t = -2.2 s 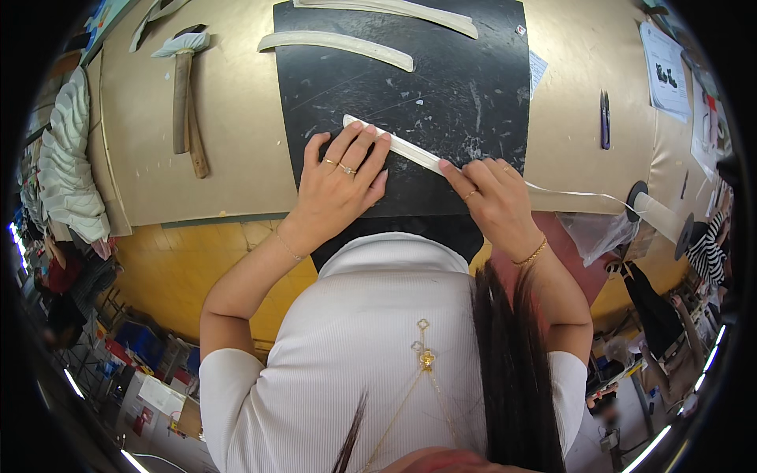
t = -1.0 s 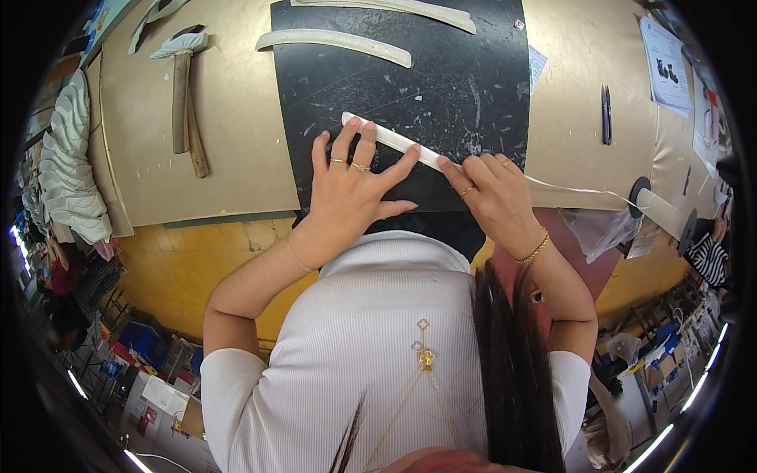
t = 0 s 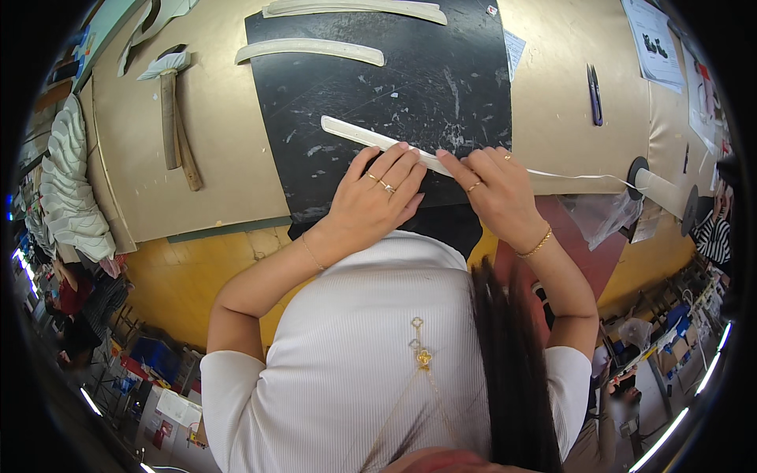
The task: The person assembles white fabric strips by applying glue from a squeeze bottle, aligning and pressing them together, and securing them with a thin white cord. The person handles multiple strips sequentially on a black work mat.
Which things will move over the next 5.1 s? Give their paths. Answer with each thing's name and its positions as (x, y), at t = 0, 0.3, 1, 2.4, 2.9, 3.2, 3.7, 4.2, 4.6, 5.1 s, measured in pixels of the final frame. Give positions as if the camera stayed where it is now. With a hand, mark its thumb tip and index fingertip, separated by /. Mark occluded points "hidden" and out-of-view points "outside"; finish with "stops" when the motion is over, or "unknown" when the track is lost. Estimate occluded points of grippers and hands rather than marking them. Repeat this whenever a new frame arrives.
white fabric strip: (400, 149) (399, 149) (400, 149) (400, 149) (401, 150) (401, 151) (401, 150) (404, 150) (401, 151) (428, 132)
purple thread snips: (595, 96) (595, 96) (595, 96) (595, 96) (595, 96) (595, 96) (595, 96) (595, 96) (592, 91) (508, 164)
thin white cord: (558, 176) (569, 182) (566, 180) (570, 180) (571, 183) (576, 183) (575, 187) (553, 173) (553, 173) (584, 151)
left hand: (412, 195)/(423, 163) (415, 193)/(423, 161) (417, 194)/(425, 160) (432, 203)/(448, 173) (432, 203)/(450, 171) (434, 201)/(455, 167) (433, 201)/(456, 168) (448, 182)/(457, 154) (454, 175)/(455, 161) (488, 142)/(477, 140)
right hand: (461, 182)/(444, 155) (480, 183)/(457, 165) (474, 190)/(458, 165) (485, 191)/(471, 170) (485, 193)/(471, 171) (493, 192)/(478, 173) (491, 194)/(478, 175) (563, 119)/(567, 97) (595, 93)/(597, 88) (503, 179)/(506, 163)

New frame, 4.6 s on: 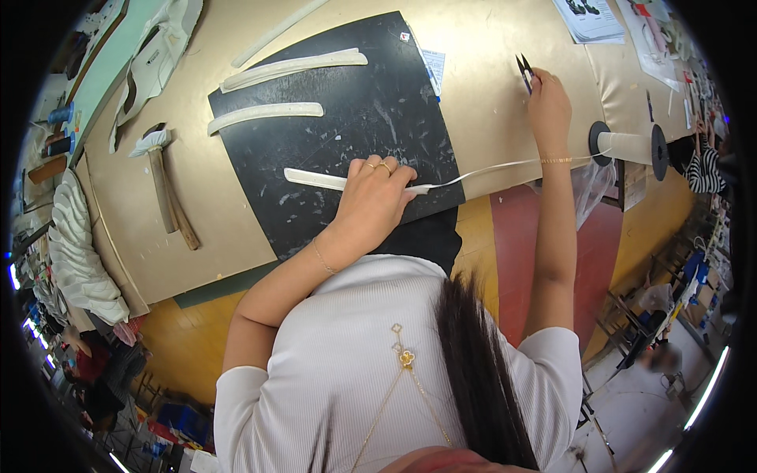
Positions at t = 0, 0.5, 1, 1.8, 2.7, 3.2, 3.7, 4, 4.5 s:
white fabric strip: (355, 184) (368, 165) (363, 166) (342, 154) (209, 210) stops
white fabric strip: (264, 111) (264, 111) (264, 111) (264, 111) (275, 112) (262, 117) (337, 175) (351, 165) (340, 170)
purple thread snips: (528, 76) (456, 170) (448, 167) (543, 126) (482, 119) stops
thin white cord: (503, 164) (523, 135) (518, 135) (516, 113) (530, 133) (558, 142) (548, 115) (531, 124) (429, 165)
left hand: (411, 194)/(410, 181) (428, 156)/(421, 157) (428, 156)/(420, 161) (329, 163)/(334, 151) (254, 128)/(245, 111) (254, 131)/(248, 126) (338, 178)/(344, 165) (339, 166)/(335, 150) (281, 188)/(287, 202)
right hand: (531, 77)/(532, 71) (454, 186)/(456, 170) (435, 173)/(444, 162) (527, 122)/(539, 110) (553, 113)/(555, 115) (511, 88)/(514, 97) (473, 82)/(484, 88) (441, 126)/(450, 123) (312, 206)/(315, 203)

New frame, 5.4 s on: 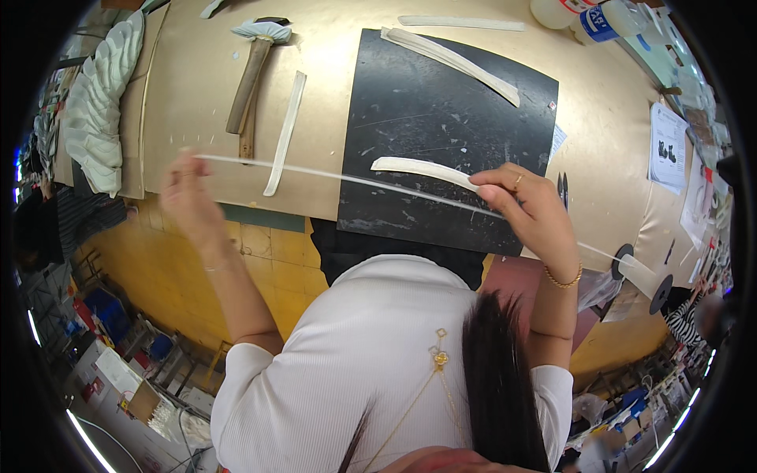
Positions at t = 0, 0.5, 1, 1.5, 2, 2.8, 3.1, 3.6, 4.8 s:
white fabric strip: (431, 169) (431, 169) (431, 169) (443, 173) (449, 177) (449, 178) (449, 179) (441, 179) (436, 178)
thin white cord: (390, 187) (429, 239) (422, 220) (507, 233) (513, 217) (514, 218) (515, 220) (434, 173) (463, 183)
left hand: (185, 154)/(193, 158) (238, 159)/(245, 159) (412, 213)/(413, 202) (401, 214)/(397, 176) (403, 223)/(395, 184) (402, 224)/(394, 183) (400, 224)/(394, 182) (404, 223)/(397, 175) (421, 216)/(429, 177)
right hand: (482, 186)/(478, 184) (603, 307)/(599, 315) (414, 224)/(417, 191) (511, 179)/(512, 173) (404, 172)/(408, 175) (405, 169)/(412, 176) (410, 169)/(418, 176) (450, 172)/(457, 177) (445, 173)/(455, 175)

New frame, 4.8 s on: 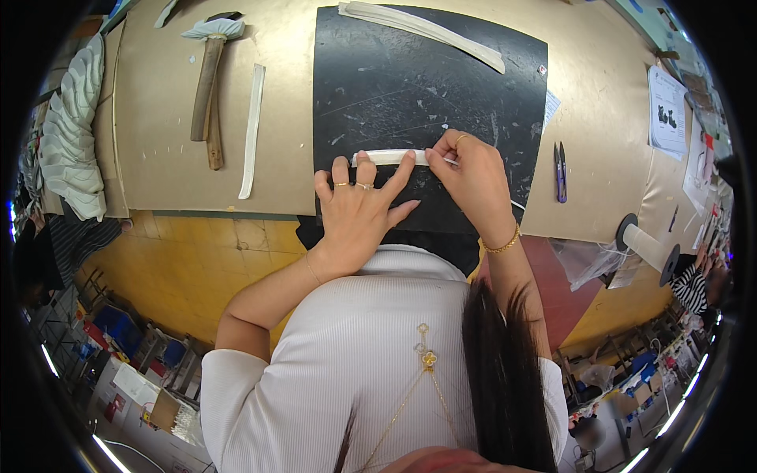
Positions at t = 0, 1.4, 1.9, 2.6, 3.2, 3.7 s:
thin white cord: (450, 161) (493, 174) (491, 173) (491, 174) (497, 176) (491, 177)
left hand: (407, 200)/(411, 158) (430, 199)/(440, 162) (453, 208)/(468, 167) (456, 207)/(472, 170) (467, 207)/(489, 175) (463, 205)/(490, 175)
right hand: (429, 152)/(440, 153) (478, 166)/(485, 169) (475, 164)/(483, 169) (503, 175)/(509, 183) (504, 177)/(509, 180) (494, 205)/(496, 183)

